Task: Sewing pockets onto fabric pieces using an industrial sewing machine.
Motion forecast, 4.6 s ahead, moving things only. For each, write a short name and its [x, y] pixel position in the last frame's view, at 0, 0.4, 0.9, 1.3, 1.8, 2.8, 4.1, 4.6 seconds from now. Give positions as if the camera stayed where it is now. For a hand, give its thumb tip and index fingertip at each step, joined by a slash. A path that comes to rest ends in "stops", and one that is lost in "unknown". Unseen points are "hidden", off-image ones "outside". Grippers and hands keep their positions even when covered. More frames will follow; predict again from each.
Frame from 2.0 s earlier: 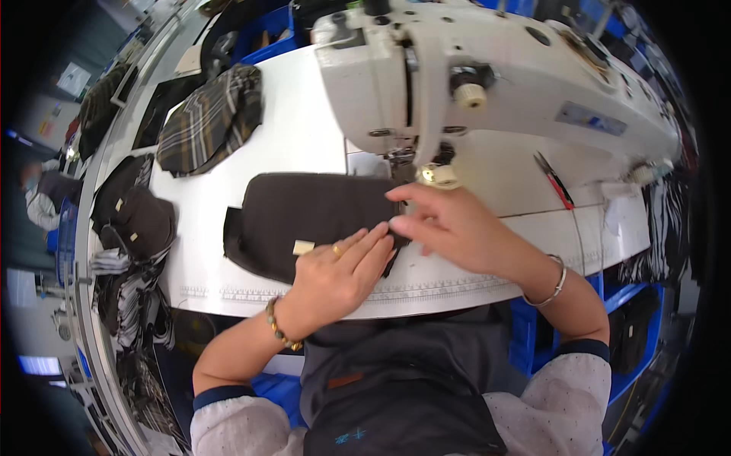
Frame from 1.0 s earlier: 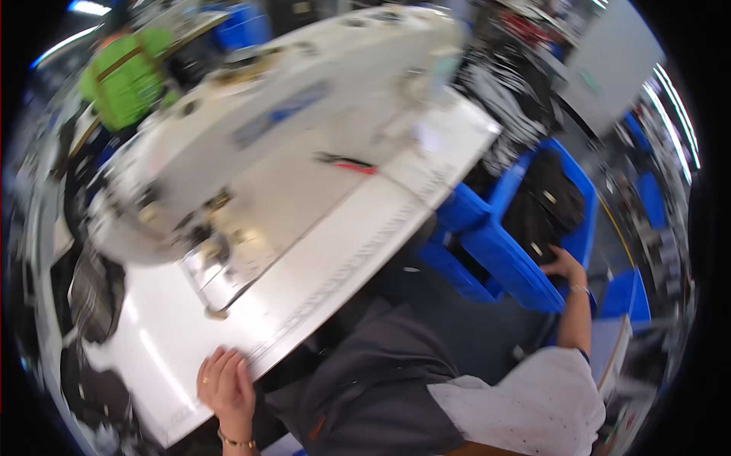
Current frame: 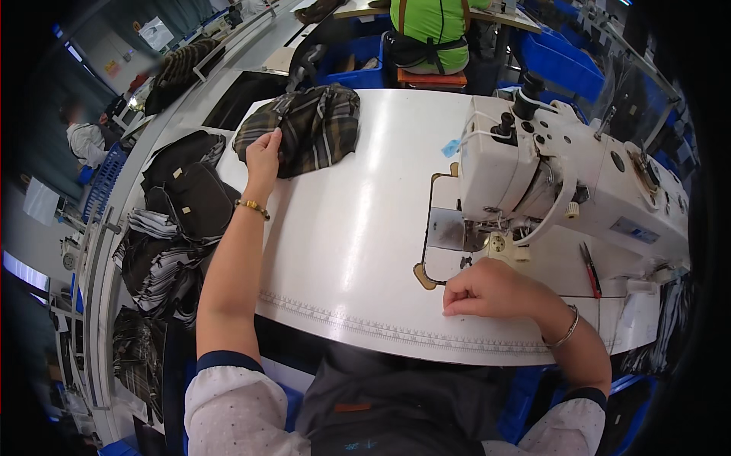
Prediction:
plaid fabric panel: [299, 132] [302, 133] [371, 199] [383, 256] [379, 267] [399, 285] [406, 303] [411, 307]
dark fabric panel with sticker: [202, 202] [202, 202] [202, 202] [202, 202] [208, 199] [387, 283] [414, 308] [418, 311]
left hand: [277, 127]/[286, 136] [261, 117]/[266, 132] [402, 261]/[401, 252] [288, 220]/[289, 210] [214, 202]/[213, 203] [445, 232]/[414, 235] [428, 268]/[419, 265] [433, 269]/[423, 264]
right hand: [450, 313]/[456, 309] [448, 308]/[451, 303] [458, 259]/[439, 256] [457, 257]/[460, 261] [450, 285]/[447, 275] [441, 272]/[440, 292] [452, 281]/[460, 277] [458, 278]/[472, 274]

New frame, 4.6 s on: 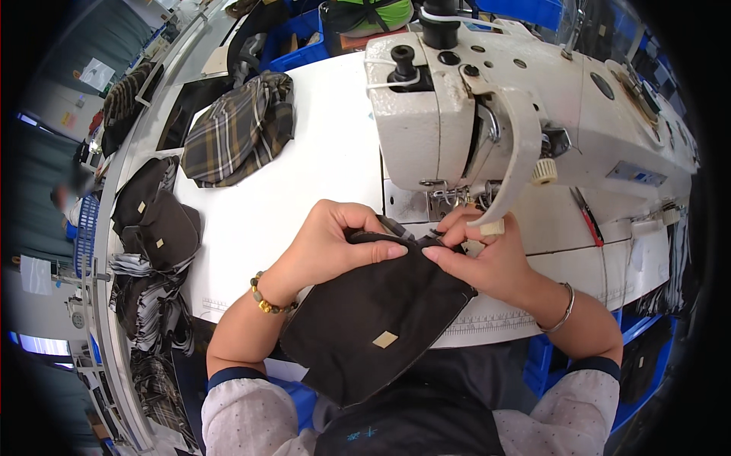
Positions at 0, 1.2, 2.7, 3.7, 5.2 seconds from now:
plaid fabric panel: [375, 306] hidden hidden [351, 256] [350, 241]
dark fabric panel with sticker: [375, 316] [381, 332] [336, 316] [349, 228] [358, 224]
left hand: [399, 252]/[387, 248] [405, 284]/[406, 269] [380, 240]/[373, 242] [411, 182]/[425, 166] [393, 228]/[414, 218]
right hand: [430, 256]/[446, 248] [428, 274]/[438, 271] [416, 290]/[400, 280] [446, 247]/[427, 220] [434, 277]/[419, 254]

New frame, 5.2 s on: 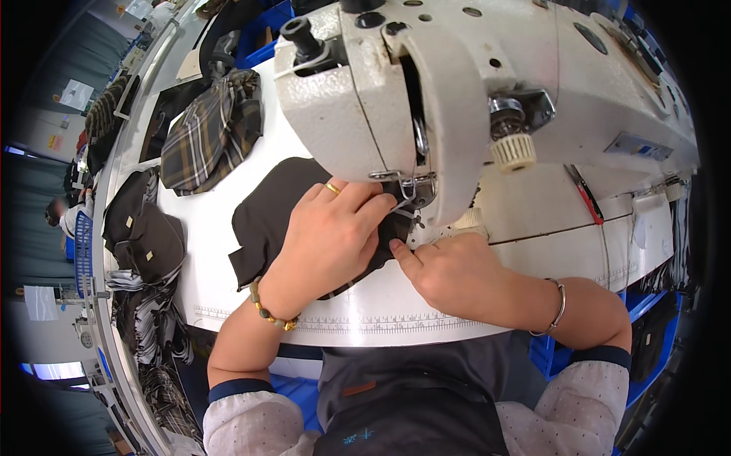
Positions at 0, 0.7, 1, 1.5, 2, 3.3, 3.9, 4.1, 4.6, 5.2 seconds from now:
plaid fabric panel: [326, 237] [327, 236] [324, 231] hidden hidden [348, 284] [356, 278] [355, 266] [358, 270] [351, 233]
dark fabric panel with sticker: [318, 226] [315, 216] [316, 220] [321, 223] [316, 214] [343, 246] [345, 238] [351, 253] [356, 256] [349, 213]
left hand: [369, 220]/[391, 207] [364, 213]/[391, 194] [372, 221]/[403, 205] [385, 236]/[400, 213] [387, 221]/[403, 198] [381, 253]/[396, 226] [385, 242]/[394, 205] [386, 288]/[406, 239] [393, 292]/[412, 246] [395, 237]/[403, 197]
right hand: [419, 268]/[401, 244] [425, 262]/[410, 246] [422, 266]/[411, 244] [419, 266]/[408, 244] [426, 255]/[409, 218] [414, 285]/[403, 255] [417, 276]/[412, 254] [422, 301]/[418, 273] [421, 306]/[424, 291] [422, 281]/[417, 258]

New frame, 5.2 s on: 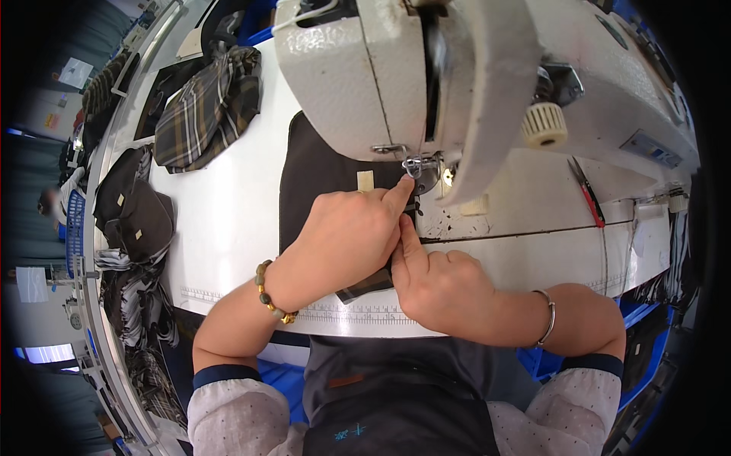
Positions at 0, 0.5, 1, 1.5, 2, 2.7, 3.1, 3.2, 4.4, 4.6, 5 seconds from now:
dark fabric panel with sticker: [345, 196] [346, 201] [342, 182] [341, 167] [343, 162] [335, 146] [326, 146] [324, 146] [325, 146] [328, 154] [329, 156]
left hand: [392, 223]/[402, 182] [388, 267]/[411, 236] [389, 236]/[403, 208] [377, 239]/[399, 219] [372, 236]/[404, 212] [371, 196]/[395, 179] [388, 189]/[397, 177] [389, 190]/[397, 176] [384, 201]/[396, 185] [381, 214]/[398, 194] [378, 213]/[398, 192]
right hand: [417, 271]/[414, 247] [420, 293]/[421, 273] [419, 273]/[416, 254] [415, 267]/[404, 240] [415, 270]/[405, 238] [408, 247]/[395, 222] [410, 257]/[397, 231] [409, 257]/[398, 232] [419, 245]/[410, 222] [419, 249]/[407, 219] [414, 250]/[403, 221]

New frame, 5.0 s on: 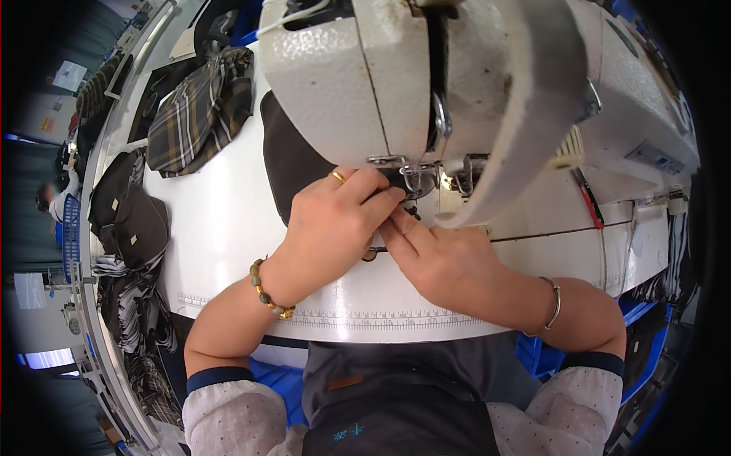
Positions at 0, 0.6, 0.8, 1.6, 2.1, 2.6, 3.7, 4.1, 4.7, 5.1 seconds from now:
dark fabric panel with sticker: [323, 160] [322, 161] [322, 164] [317, 152] [313, 152] [307, 185] [307, 194] [306, 189] [306, 187] [309, 195]
left hand: [374, 216]/[394, 195] [380, 208]/[392, 192] [386, 214]/[390, 199] [385, 205]/[391, 185] [383, 210]/[392, 185] [369, 238]/[387, 211] [377, 248]/[398, 217] [381, 234]/[401, 202] [382, 224]/[399, 193] [361, 186]/[333, 167]
right hand: [411, 254]/[399, 224] [410, 262]/[402, 238] [411, 263]/[399, 239] [409, 251]/[402, 226] [414, 245]/[403, 224] [405, 270]/[402, 251] [404, 275]/[405, 262] [408, 262]/[407, 247] [414, 248]/[407, 234] [395, 250]/[413, 240]

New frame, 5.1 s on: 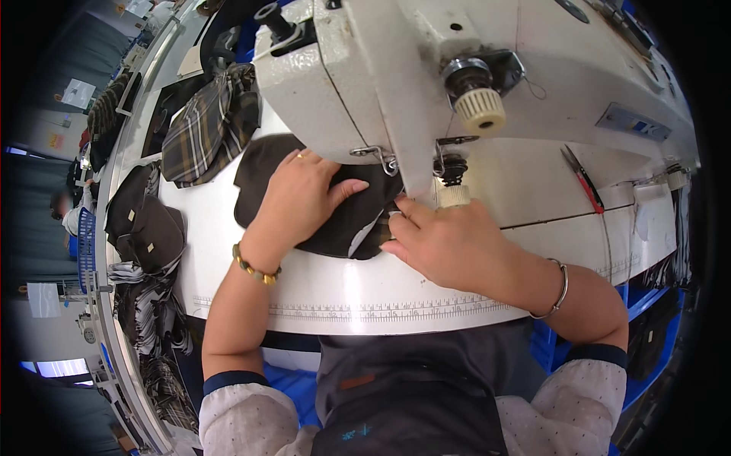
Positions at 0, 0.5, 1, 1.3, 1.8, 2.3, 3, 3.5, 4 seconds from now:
plaid fabric panel: [326, 203] [333, 238] [341, 274] [340, 283] [371, 280] [373, 285] [376, 292] [381, 283] [379, 284]
dark fabric panel with sticker: [318, 196] [341, 290] [339, 287] [341, 293] [371, 291] [378, 296] [376, 301] [381, 292] [379, 291]
left hand: [366, 186]/[340, 170] [382, 229]/[356, 193] [376, 245]/[368, 205] [370, 247]/[381, 210] [382, 240]/[384, 214] [371, 266]/[372, 241] [373, 268]/[365, 253] [377, 253]/[356, 245] [374, 251]/[353, 245]
right hand: [401, 246]/[417, 235] [406, 255]/[413, 241] [408, 249]/[419, 244] [404, 250]/[414, 248] [405, 241]/[416, 235] [401, 254]/[407, 247] [403, 266]/[404, 256] [404, 252]/[419, 245] [404, 245]/[422, 243]

